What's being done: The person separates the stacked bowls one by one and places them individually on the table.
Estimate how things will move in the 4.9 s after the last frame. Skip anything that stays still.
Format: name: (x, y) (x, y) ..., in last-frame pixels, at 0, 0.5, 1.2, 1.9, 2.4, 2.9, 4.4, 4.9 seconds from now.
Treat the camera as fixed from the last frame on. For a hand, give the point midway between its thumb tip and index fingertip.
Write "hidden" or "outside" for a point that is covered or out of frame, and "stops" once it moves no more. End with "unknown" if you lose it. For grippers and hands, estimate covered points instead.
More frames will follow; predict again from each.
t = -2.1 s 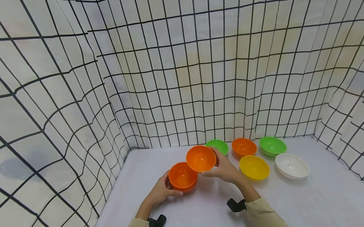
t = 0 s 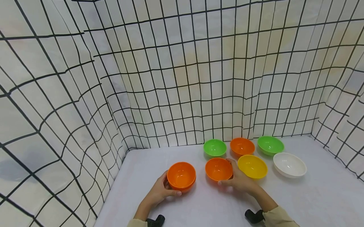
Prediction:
right hand: (215, 169) (215, 169) (215, 168) (215, 168) (215, 168) (214, 165) (178, 172) (177, 174)

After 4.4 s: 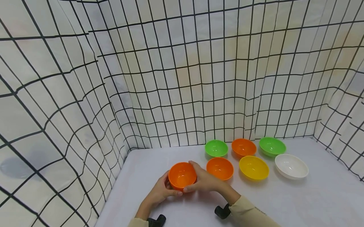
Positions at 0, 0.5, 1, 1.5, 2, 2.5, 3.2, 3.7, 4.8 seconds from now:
orange plastic bowl: (183, 175) (183, 176) (182, 175) (183, 172) (188, 166) (196, 163) (199, 163) (196, 168) (190, 172)
orange plastic bowl: hidden hidden hidden (181, 185) (181, 182) (182, 179) (177, 168) (177, 158) (182, 153)
left hand: (173, 178) (173, 178) (173, 178) (173, 178) (174, 178) (175, 176) (170, 168) (167, 158) (168, 154)
right hand: (180, 172) (179, 174) (177, 174) (178, 171) (184, 165) (192, 161) (195, 161) (191, 165) (186, 172)

